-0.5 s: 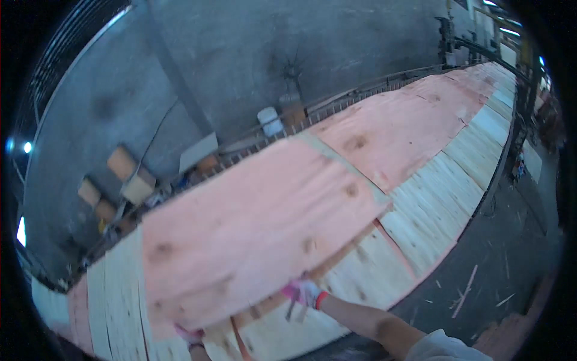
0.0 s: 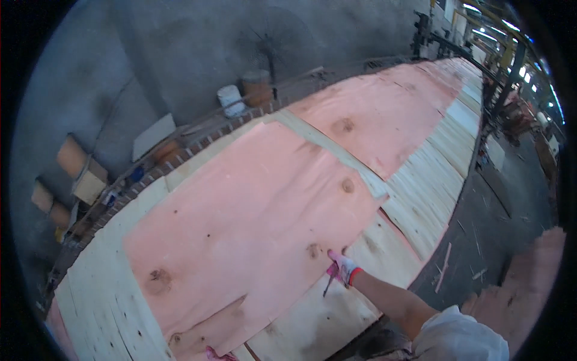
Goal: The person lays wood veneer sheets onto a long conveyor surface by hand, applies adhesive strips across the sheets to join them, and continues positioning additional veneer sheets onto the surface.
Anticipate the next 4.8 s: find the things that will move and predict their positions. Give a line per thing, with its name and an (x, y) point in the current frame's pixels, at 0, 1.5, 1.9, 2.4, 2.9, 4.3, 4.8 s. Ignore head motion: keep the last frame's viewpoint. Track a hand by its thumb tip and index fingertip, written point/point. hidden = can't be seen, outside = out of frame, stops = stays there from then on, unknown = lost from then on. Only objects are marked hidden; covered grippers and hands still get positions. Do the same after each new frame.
pink veneer sheet: (248, 233) (242, 214) (239, 211) (241, 216) (226, 220) (203, 234) (203, 234)
thin metal knife: (332, 276) (327, 239) (312, 248) (309, 254) (320, 250) outside outside
left hand: (205, 355)/(211, 350) (168, 317)/(171, 310) (150, 313)/(142, 304) (189, 323)/(195, 319) (193, 320)/(202, 317) (271, 328)/(267, 328) (338, 333)/(335, 330)
right hand: (321, 255)/(322, 259) (324, 222)/(326, 223) (310, 230)/(308, 231) (308, 237)/(308, 238) (308, 236)/(312, 240) outside outside

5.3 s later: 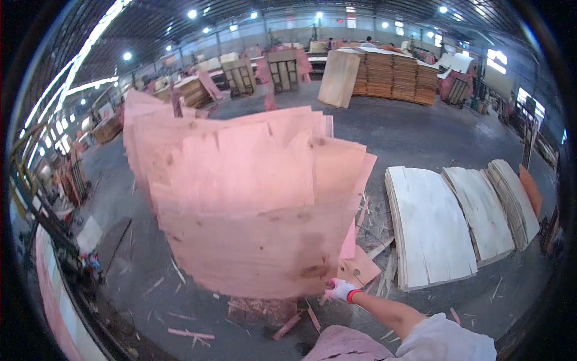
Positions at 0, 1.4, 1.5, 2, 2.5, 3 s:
pink veneer sheet: (252, 251) (237, 279) (237, 278) (237, 343) hidden hidden
left hand: outside (251, 316)/(255, 315) (250, 318)/(253, 320) outside unknown
right hand: (327, 291)/(330, 283) (313, 303)/(309, 305) (313, 301)/(309, 304) (250, 309)/(255, 318) outside unknown

